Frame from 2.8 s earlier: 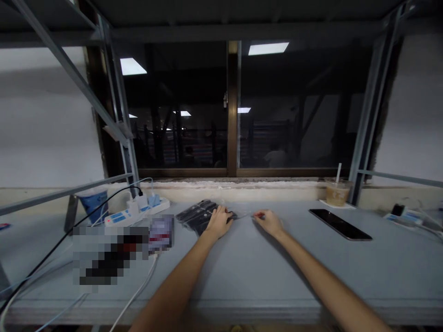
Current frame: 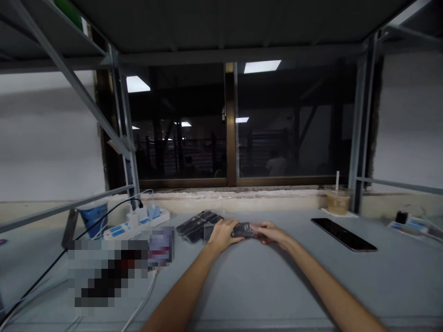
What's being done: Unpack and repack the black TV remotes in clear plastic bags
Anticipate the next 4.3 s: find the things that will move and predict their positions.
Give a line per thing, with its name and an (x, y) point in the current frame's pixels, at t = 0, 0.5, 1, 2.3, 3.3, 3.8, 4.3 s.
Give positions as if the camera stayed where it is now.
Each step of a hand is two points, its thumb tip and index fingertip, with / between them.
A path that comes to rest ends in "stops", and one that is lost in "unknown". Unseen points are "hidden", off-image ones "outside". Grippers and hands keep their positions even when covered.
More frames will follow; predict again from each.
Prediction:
black TV remote: (230, 231) (230, 232) (230, 233) (231, 234) (231, 234) (231, 232) (239, 224)
left hand: (244, 240)/(240, 226) (245, 240)/(241, 228) (245, 241)/(241, 230) (244, 243)/(241, 232) (245, 243)/(241, 233) (241, 241)/(239, 228) (233, 232)/(232, 220)

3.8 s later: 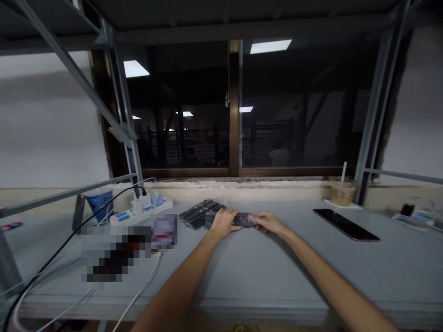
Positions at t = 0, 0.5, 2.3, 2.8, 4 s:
black TV remote: (233, 219) (240, 213) (239, 228) (237, 231) (237, 231)
clear plastic bag: (233, 219) (229, 213) (234, 213) (238, 210) (268, 201)
left hand: (242, 228)/(240, 216) (234, 220)/(233, 209) (242, 219)/(237, 214) (238, 209)/(233, 210) (229, 210)/(228, 205)

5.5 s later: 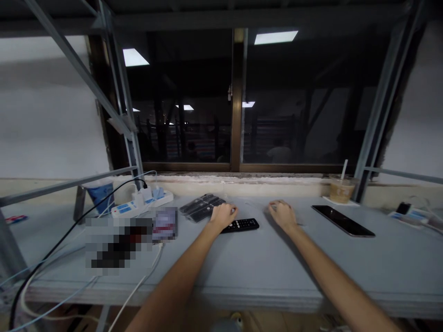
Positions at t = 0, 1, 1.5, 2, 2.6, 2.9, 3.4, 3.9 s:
left hand: (236, 210)/(235, 213) (232, 211)/(229, 211) (232, 206)/(230, 209) (234, 207)/(234, 211) (235, 214)/(234, 215) (236, 213)/(232, 213) (230, 205)/(230, 208) (230, 201)/(230, 205)
right hand: (271, 206)/(269, 206) (256, 211)/(258, 213) (255, 204)/(259, 214) (259, 203)/(257, 205) (256, 209)/(256, 210) (254, 207)/(258, 212) (257, 208)/(256, 208) (262, 206)/(257, 201)

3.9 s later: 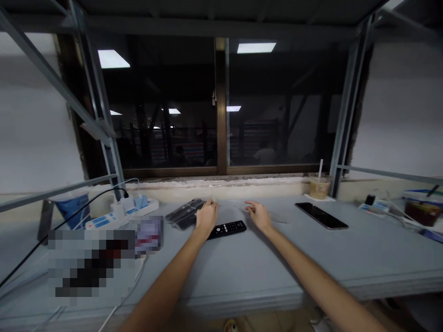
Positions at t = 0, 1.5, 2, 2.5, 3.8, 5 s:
black TV remote: (191, 218) (191, 218) (191, 218) (191, 218) (191, 218) (207, 216)
clear plastic bag: (193, 217) (193, 217) (193, 217) (193, 217) (193, 217) (209, 214)
left hand: (218, 206)/(218, 209) (218, 212)/(220, 214) (220, 217)/(219, 218) (218, 212)/(218, 215) (219, 213)/(218, 216) (214, 219)/(210, 212)
right hand: (249, 209)/(245, 204) (243, 212)/(243, 207) (245, 212)/(243, 208) (247, 213)/(243, 208) (244, 218)/(241, 215) (233, 215)/(233, 222)

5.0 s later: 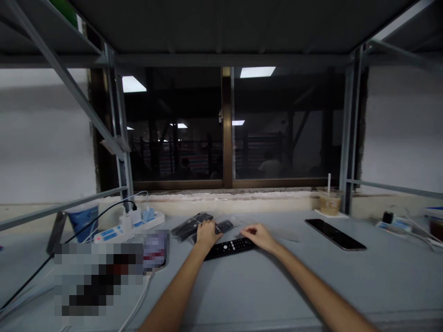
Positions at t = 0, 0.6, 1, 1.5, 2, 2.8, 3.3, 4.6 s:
black TV remote: (214, 231) (214, 231) (219, 224) (223, 225) (218, 225) (218, 225) (219, 225) (224, 227)
clear plastic bag: (217, 230) (216, 229) (222, 222) (228, 224) (224, 223) stops
left hand: (221, 234)/(216, 226) (220, 236)/(214, 225) (223, 229)/(225, 216) (226, 232)/(232, 218) (225, 231)/(228, 216) (223, 229)/(228, 217) (224, 229)/(227, 216) (230, 235)/(235, 218)
right hand: (241, 231)/(241, 239) (238, 244)/(238, 247) (252, 219)/(250, 217) (258, 215)/(253, 218) (256, 215)/(251, 220) (247, 220)/(246, 220) (250, 217)/(248, 220) (243, 223)/(242, 221)

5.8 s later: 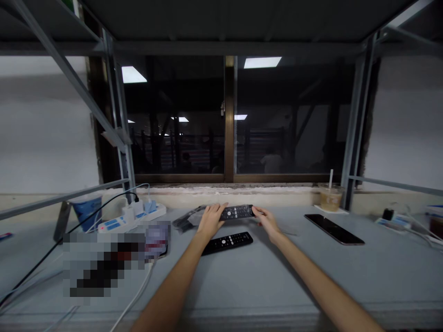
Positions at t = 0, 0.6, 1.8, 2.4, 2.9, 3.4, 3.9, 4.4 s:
black TV remote: (233, 212) (247, 217) (229, 229) stops
clear plastic bag: (218, 214) (213, 204) (211, 199) (210, 198) (201, 194) (203, 194) (204, 194) (218, 206)
left hand: (223, 221)/(228, 204) (212, 209)/(211, 207) (209, 207)/(209, 209) (206, 206)/(207, 207) (199, 204)/(202, 204) (200, 204)/(203, 204) (202, 203)/(204, 204) (216, 213)/(216, 216)
right hand: (252, 208)/(250, 209) (267, 207)/(263, 212) (237, 229)/(234, 224) (232, 244)/(230, 236) (232, 244)/(229, 234) (230, 248)/(227, 237) (230, 248)/(226, 237) (239, 247)/(235, 217)

